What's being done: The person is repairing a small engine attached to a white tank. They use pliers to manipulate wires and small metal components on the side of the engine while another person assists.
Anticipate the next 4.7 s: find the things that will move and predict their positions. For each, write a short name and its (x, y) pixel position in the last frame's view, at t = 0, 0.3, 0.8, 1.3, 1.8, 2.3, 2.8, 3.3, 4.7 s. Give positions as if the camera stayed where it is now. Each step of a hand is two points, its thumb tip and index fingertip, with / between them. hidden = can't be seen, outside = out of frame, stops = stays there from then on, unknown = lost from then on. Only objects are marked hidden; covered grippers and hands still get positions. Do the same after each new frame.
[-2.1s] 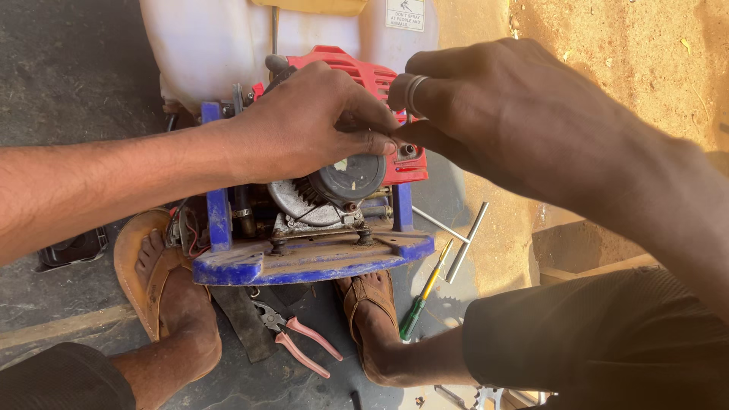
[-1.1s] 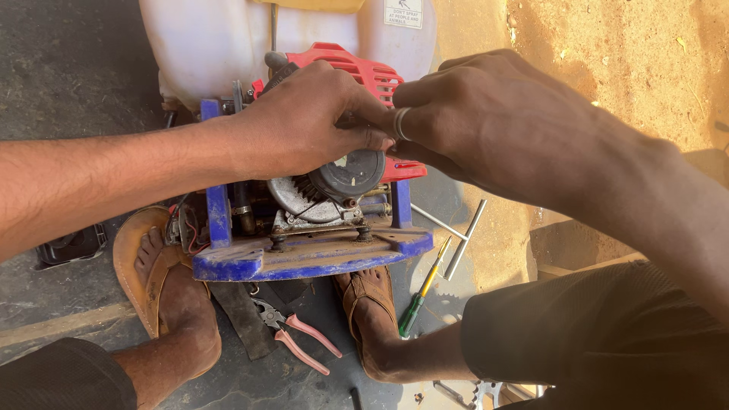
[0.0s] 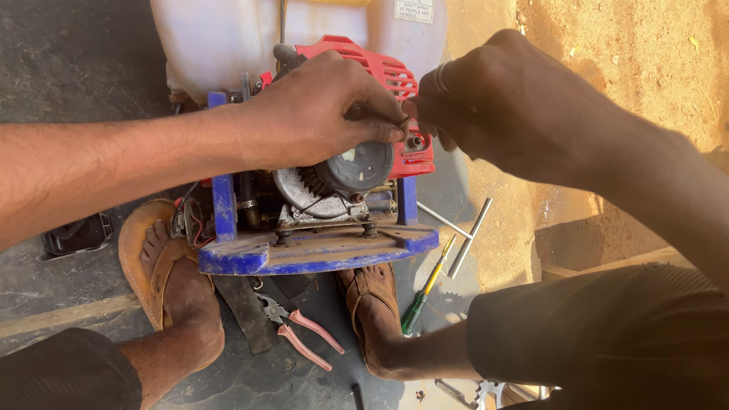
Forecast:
right hand: (428, 114)/(438, 126) (423, 141)/(416, 127) (419, 135)/(403, 103) (410, 119)/(423, 125) (404, 110)/(430, 119) (410, 128)/(422, 105) (420, 121)/(449, 150) (408, 171)/(416, 149) (425, 125)/(437, 130)

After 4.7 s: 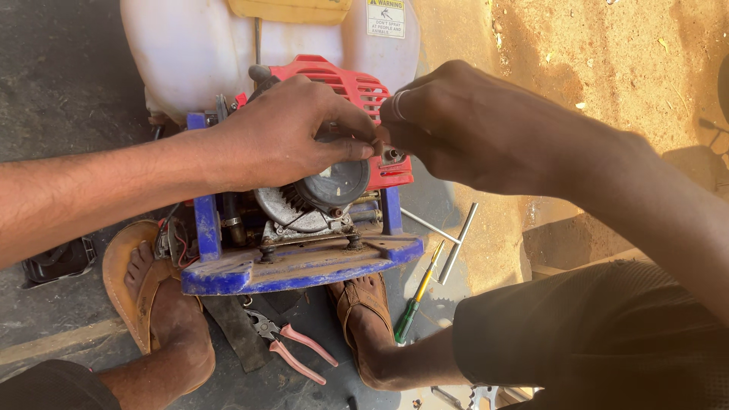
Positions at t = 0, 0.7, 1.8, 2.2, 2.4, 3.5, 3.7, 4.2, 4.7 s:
left hand: (371, 158)/(382, 146) (354, 177)/(377, 147) (352, 193)/(373, 142) (352, 192)/(378, 141) (354, 192)/(379, 142) (394, 119)/(396, 115) (383, 155)/(388, 150) (363, 219)/(359, 203) (359, 222)/(362, 199)
right hand: (402, 137)/(414, 142) (397, 144)/(389, 129) (420, 145)/(401, 128) (389, 158)/(404, 138) (411, 157)/(408, 138) (401, 108)/(424, 104) (413, 133)/(406, 125) (366, 203)/(353, 195) (374, 197)/(359, 190)

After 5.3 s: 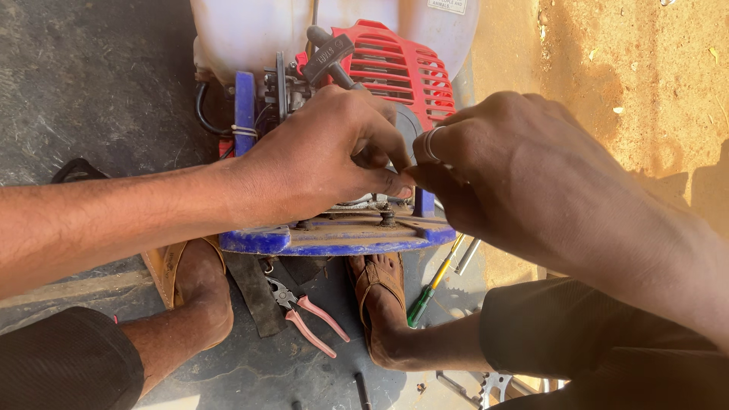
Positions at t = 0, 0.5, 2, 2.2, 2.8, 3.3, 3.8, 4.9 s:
L-shaped metal Allen key: hidden hidden (418, 176) (416, 177) (413, 179) (410, 180) (409, 162) hidden
left hand: (413, 193)/(404, 174) (403, 197)/(406, 183) (401, 177)/(424, 168) (400, 210)/(404, 181) (383, 195)/(380, 191) (425, 191)/(424, 179) (426, 206)/(414, 191) (404, 198)/(406, 188)
right hand: (447, 186)/(437, 185) (444, 212)/(400, 191) (450, 141)/(456, 136) (445, 144)/(441, 140) (449, 176)/(422, 148) (448, 178)/(438, 164) (443, 137)/(427, 113) (422, 226)/(400, 188)

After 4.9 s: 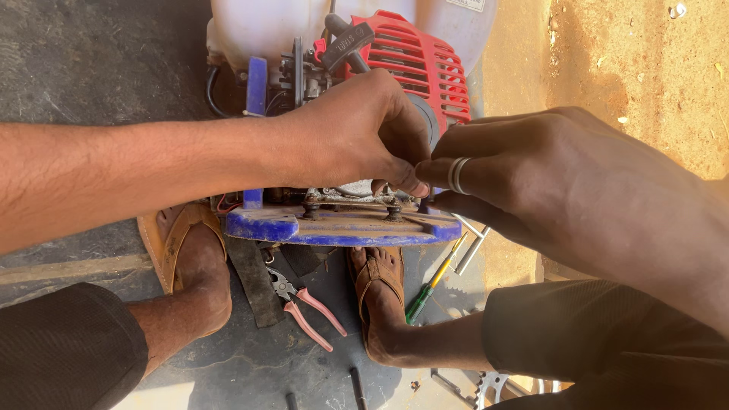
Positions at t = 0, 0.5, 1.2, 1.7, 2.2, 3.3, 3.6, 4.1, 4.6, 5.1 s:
L-shaped metal Allen key: hidden hidden (441, 187) (430, 168) (435, 120) (433, 176) (433, 178) (419, 195) hidden hidden
left hand: (420, 194)/(421, 183) (422, 199)/(427, 186) (418, 195)/(426, 182) (425, 174)/(427, 168) (445, 160)/(433, 108) (343, 202)/(329, 199) (350, 203)/(341, 195) (408, 214)/(391, 220) (401, 197)/(391, 182) (358, 153)/(360, 158)
right hand: (440, 220)/(419, 182) (478, 199)/(429, 166) (453, 208)/(418, 166) (457, 115)/(451, 122) (447, 201)/(441, 175) (461, 213)/(456, 195) (457, 214)/(450, 210) (416, 236)/(421, 259) (438, 208)/(436, 198) (445, 179)/(447, 176)

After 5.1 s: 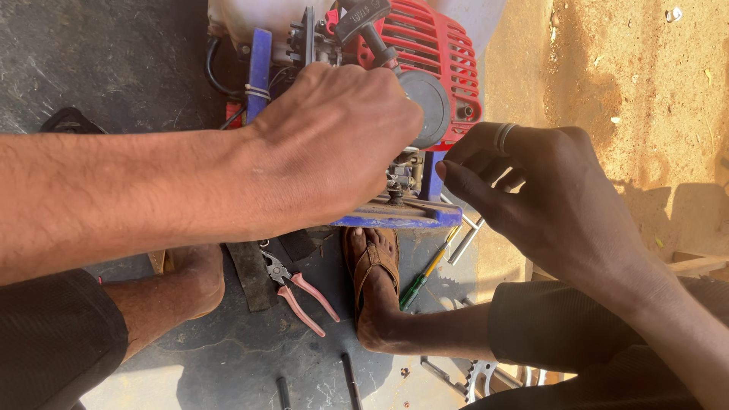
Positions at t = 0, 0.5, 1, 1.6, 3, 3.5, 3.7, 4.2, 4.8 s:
L-shaped metal Allen key: hidden hidden (417, 151) (450, 104) (429, 154) (423, 158) (423, 157) (447, 140) (435, 153)
left hand: (363, 140)/(364, 145) (376, 139)/(388, 136) (392, 129)/(385, 132) (424, 110)/(440, 104) (386, 163)/(395, 157) (386, 163)/(404, 151) (388, 168)/(399, 151) (409, 171)/(419, 157) (425, 172)/(422, 156)
right hand: (451, 172)/(452, 169) (447, 172)/(438, 159) (442, 186)/(422, 157) (426, 185)/(410, 162) (460, 148)/(458, 131) (456, 152)/(450, 137) (456, 145)/(450, 132) (445, 154)/(463, 147) (459, 148)/(473, 141)

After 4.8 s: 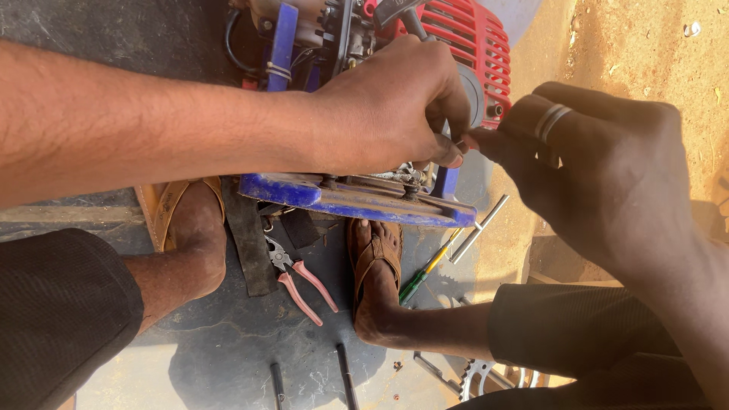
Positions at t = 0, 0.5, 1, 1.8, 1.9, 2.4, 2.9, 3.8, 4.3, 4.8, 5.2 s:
L-shaped metal Allen key: (465, 142) (470, 161) (475, 162) (472, 161) (469, 162) (475, 152) (463, 159) (466, 146) (468, 145) (465, 155) (486, 154)
left hand: (451, 161)/(449, 145) (460, 170)/(456, 155) (455, 174)/(457, 159) (453, 170)/(462, 155) (448, 170)/(458, 160) (452, 169)/(451, 156) (450, 169)/(452, 159) (456, 165)/(452, 156) (461, 160)/(468, 145) (453, 165)/(457, 150) (462, 167)/(461, 155)
right hand: (492, 139)/(507, 133) (471, 169)/(475, 147) (491, 179)/(490, 150) (488, 154)/(510, 159) (492, 174)/(482, 133) (506, 138)/(493, 112) (484, 180)/(494, 164) (486, 139)/(481, 111) (482, 146)/(484, 116) (499, 162)/(497, 118) (500, 148)/(478, 113)

